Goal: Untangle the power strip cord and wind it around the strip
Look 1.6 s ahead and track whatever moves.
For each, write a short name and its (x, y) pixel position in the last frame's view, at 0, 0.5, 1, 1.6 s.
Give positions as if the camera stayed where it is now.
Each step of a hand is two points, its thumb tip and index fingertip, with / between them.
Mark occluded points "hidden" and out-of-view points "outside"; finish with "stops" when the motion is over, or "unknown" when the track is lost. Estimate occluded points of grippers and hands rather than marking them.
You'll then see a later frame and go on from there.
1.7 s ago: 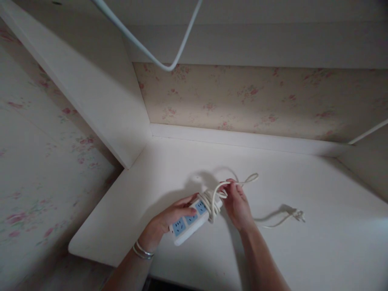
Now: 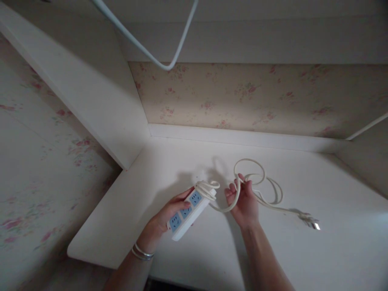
white power strip with blue sockets and cord: (189, 213) (187, 209) (193, 219) (168, 191)
left hand: (191, 204)/(196, 189) (187, 200)/(188, 185) (194, 215)/(201, 196) (168, 185)/(173, 184)
right hand: (247, 180)/(239, 176) (207, 192)/(205, 205) (229, 182)/(221, 186) (257, 180)/(252, 182)

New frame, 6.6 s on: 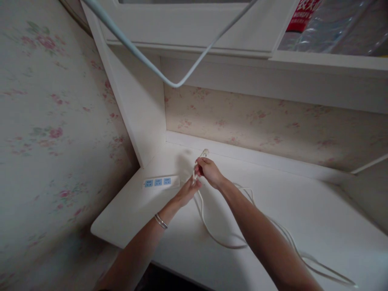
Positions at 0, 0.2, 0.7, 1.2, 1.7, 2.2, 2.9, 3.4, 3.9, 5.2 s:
white power strip with blue sockets and cord: (161, 183) (160, 183) (162, 183) (161, 181) (160, 176) (160, 178) (153, 182) (154, 186) (152, 189) (145, 190)
right hand: (197, 158)/(196, 165) (196, 165)/(196, 169) (200, 171)/(195, 164) (211, 160)/(209, 157) (215, 153)/(214, 155) (207, 161)/(203, 158) (219, 165)/(214, 161) (207, 172)/(203, 163) unknown

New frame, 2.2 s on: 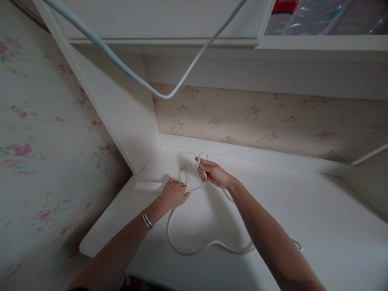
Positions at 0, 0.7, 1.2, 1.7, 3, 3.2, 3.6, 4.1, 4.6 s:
white power strip with blue sockets and cord: (151, 187) (144, 191) (146, 195) (145, 198) (136, 200) (136, 200) (139, 197) stops
left hand: (191, 193)/(185, 194) (175, 186)/(177, 187) (179, 190)/(177, 191) (181, 194)/(178, 193) (176, 187)/(169, 188) (173, 184)/(167, 185) (187, 186)/(190, 184) (215, 185)/(214, 188) (211, 179)/(209, 185)
right hand: (200, 165)/(196, 162) (213, 168)/(209, 164) (202, 176)/(198, 166) unknown

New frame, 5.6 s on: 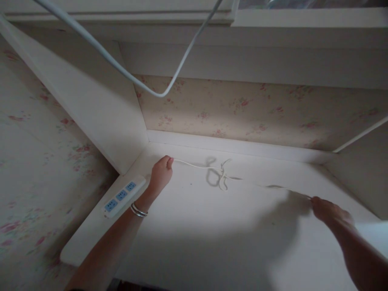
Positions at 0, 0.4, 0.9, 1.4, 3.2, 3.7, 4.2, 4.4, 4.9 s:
left hand: (171, 160)/(172, 165) (177, 177)/(182, 173) (199, 178)/(197, 180) (175, 158)/(174, 161) (176, 201)/(181, 203) (192, 192)/(196, 194) (184, 196)/(185, 195) (170, 194)/(173, 193) (159, 182)/(158, 174)
right hand: (314, 197)/(310, 204) (252, 188)/(244, 179) (245, 188)/(243, 185) (309, 171)/(310, 167) unknown

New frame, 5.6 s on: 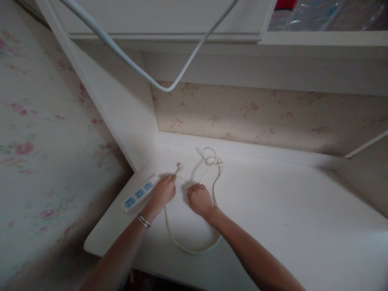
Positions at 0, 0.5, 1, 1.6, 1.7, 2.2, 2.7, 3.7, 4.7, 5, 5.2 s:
left hand: (172, 185)/(178, 177) (172, 182)/(175, 172) (181, 187)/(181, 181) (183, 188)/(184, 189) (183, 189)/(183, 190) (184, 190)/(181, 191) (182, 193)/(183, 196) (210, 200)/(207, 212) (204, 202)/(197, 212) stops
right hand: (190, 193)/(189, 194) (193, 184)/(188, 177) (191, 178)/(189, 177) (191, 187)/(188, 185) (200, 184)/(200, 184) unknown

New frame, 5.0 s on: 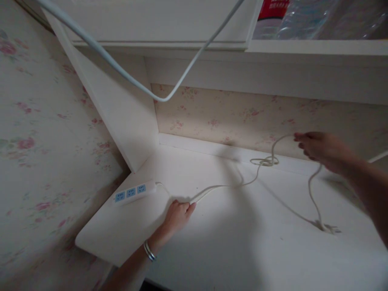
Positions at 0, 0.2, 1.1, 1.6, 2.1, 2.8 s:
left hand: (194, 204)/(189, 214) (194, 203)/(190, 213) (190, 197)/(190, 205) (192, 200)/(192, 206) (191, 193)/(186, 188) (196, 203)/(190, 196)
right hand: (294, 134)/(295, 143) (250, 160)/(249, 169) (209, 210)/(206, 200) (271, 213)/(273, 219) (231, 210)/(229, 208) (196, 199)/(197, 192)

